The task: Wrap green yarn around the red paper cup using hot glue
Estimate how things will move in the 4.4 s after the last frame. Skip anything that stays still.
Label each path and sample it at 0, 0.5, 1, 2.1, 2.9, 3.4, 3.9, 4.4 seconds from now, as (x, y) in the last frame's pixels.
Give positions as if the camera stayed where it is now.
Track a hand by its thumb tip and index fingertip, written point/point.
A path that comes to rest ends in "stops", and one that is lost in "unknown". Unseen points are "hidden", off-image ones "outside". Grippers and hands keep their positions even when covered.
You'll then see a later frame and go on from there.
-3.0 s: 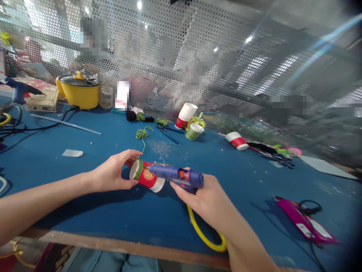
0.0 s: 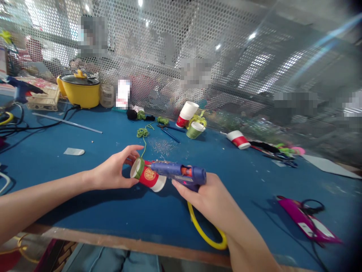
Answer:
red paper cup with green yarn band: (148, 176) (149, 174) (148, 173) (149, 176) (153, 183) (153, 188) (152, 188) (152, 181)
blue hot glue gun: (181, 173) (185, 156) (183, 148) hidden hidden (186, 154) stops
left hand: (137, 179)/(144, 149) (135, 179)/(145, 149) (135, 177)/(143, 148) (136, 180)/(146, 151) (138, 186)/(147, 168) (137, 189)/(152, 170) (138, 191)/(151, 173) (135, 180)/(151, 169)
right hand: (175, 180)/(177, 186) (175, 165)/(178, 171) (183, 147)/(184, 159) (163, 138)/(164, 142) (159, 138)/(161, 141) (151, 149)/(154, 151) (146, 154)/(150, 154) (148, 166)/(145, 166)

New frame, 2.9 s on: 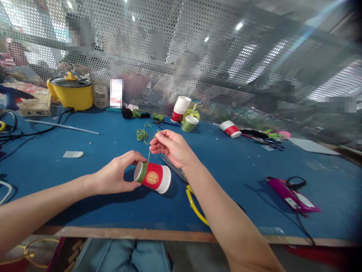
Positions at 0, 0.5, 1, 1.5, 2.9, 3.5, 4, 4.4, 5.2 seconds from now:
right hand: (156, 134)/(157, 137) (149, 145)/(151, 146) (145, 150)/(148, 150) (147, 161)/(144, 162) (152, 141)/(138, 157) (147, 137)/(147, 142) (159, 153)/(158, 149) (152, 152)/(151, 153) (217, 205)/(217, 206)

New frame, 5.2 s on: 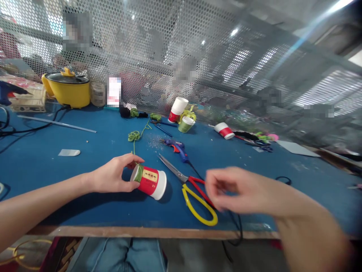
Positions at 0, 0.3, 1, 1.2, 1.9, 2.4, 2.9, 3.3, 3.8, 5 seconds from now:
red paper cup with green yarn band: (149, 181) (149, 181) (147, 172) (146, 170) stops
blue hot glue gun: (178, 147) (178, 147) (178, 139) (182, 139) (174, 160) (173, 165) (175, 165) (174, 168) (175, 162) (174, 170)
left hand: (137, 183)/(144, 163) (138, 183)/(144, 164) (135, 174)/(141, 155) (135, 173)/(140, 154) (136, 170)/(135, 154) (136, 169)/(134, 154) (135, 172)/(137, 153) (136, 171)/(136, 152) (135, 174)/(139, 152) (136, 171)/(137, 152)
right hand: (212, 203)/(213, 204) (222, 190)/(240, 205) (181, 149)/(180, 145) (175, 150)/(177, 151) (168, 170)/(169, 174) (168, 173)/(170, 178) (169, 174)/(172, 180) (169, 176)/(172, 179) (169, 171)/(171, 174) (170, 177)/(175, 182)

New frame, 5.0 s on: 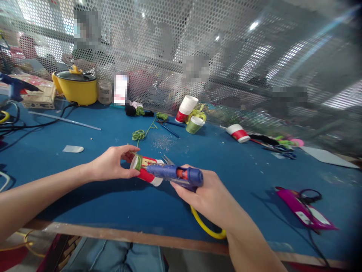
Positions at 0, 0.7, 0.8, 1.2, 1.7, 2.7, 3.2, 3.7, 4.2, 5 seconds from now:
blue hot glue gun: (177, 175) (180, 165) (180, 165) (180, 168) (176, 175) (188, 145) (188, 146) (191, 150) stops
left hand: (137, 172)/(140, 152) (136, 175)/(147, 148) (136, 175)/(147, 149) (136, 175)/(146, 147) (137, 172)/(140, 147) (136, 172)/(145, 143) (136, 172)/(143, 142) (137, 172)/(145, 146) (139, 174)/(144, 141) (138, 178)/(145, 156)
right hand: (173, 180)/(179, 187) (175, 174)/(179, 181) (174, 173)/(179, 181) (175, 176)/(178, 181) (173, 181)/(174, 185) (180, 155)/(182, 160) (187, 147)/(194, 156) (129, 161)/(134, 164) (145, 149)/(152, 155) (144, 150)/(149, 157)

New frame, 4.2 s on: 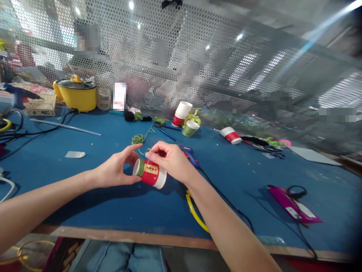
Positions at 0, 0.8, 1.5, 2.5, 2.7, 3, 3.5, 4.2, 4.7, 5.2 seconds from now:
red paper cup with green yarn band: (150, 174) (151, 176) (151, 177) (147, 182) (148, 181) (149, 180) (147, 180) (152, 183) (151, 178) (150, 176)
blue hot glue gun: (188, 153) (188, 153) (188, 153) (188, 153) (188, 153) (188, 153) (188, 153) (188, 153) (188, 153) (187, 143)
green yarn strand: (138, 140) (138, 140) (139, 140) (139, 140) (138, 140) (139, 140) (138, 140) (138, 160) (141, 149) (141, 148)
left hand: (140, 177)/(144, 145) (139, 181)/(145, 159) (138, 181)/(145, 164) (144, 175)/(141, 170) (143, 176)/(141, 171) (142, 181)/(142, 170) (142, 181)/(142, 170) (142, 185)/(147, 169) (141, 180)/(144, 144) (140, 179)/(142, 141)
right hand: (146, 153)/(152, 158) (144, 154)/(148, 160) (145, 155)/(149, 161) (144, 161)/(146, 166) (143, 161)/(147, 167) (144, 160)/(149, 166) (142, 161)/(144, 167) (128, 145)/(131, 149) (178, 140)/(179, 145) (188, 153)/(187, 149)

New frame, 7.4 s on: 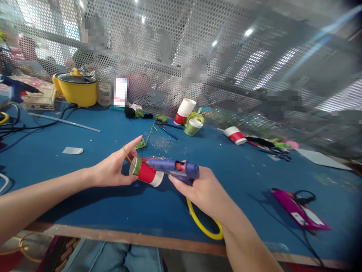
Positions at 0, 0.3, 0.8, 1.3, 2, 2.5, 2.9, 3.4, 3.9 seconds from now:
blue hot glue gun: (175, 168) (175, 172) (177, 169) (176, 169) (175, 172) (174, 175) (174, 175) (177, 168) (179, 163)

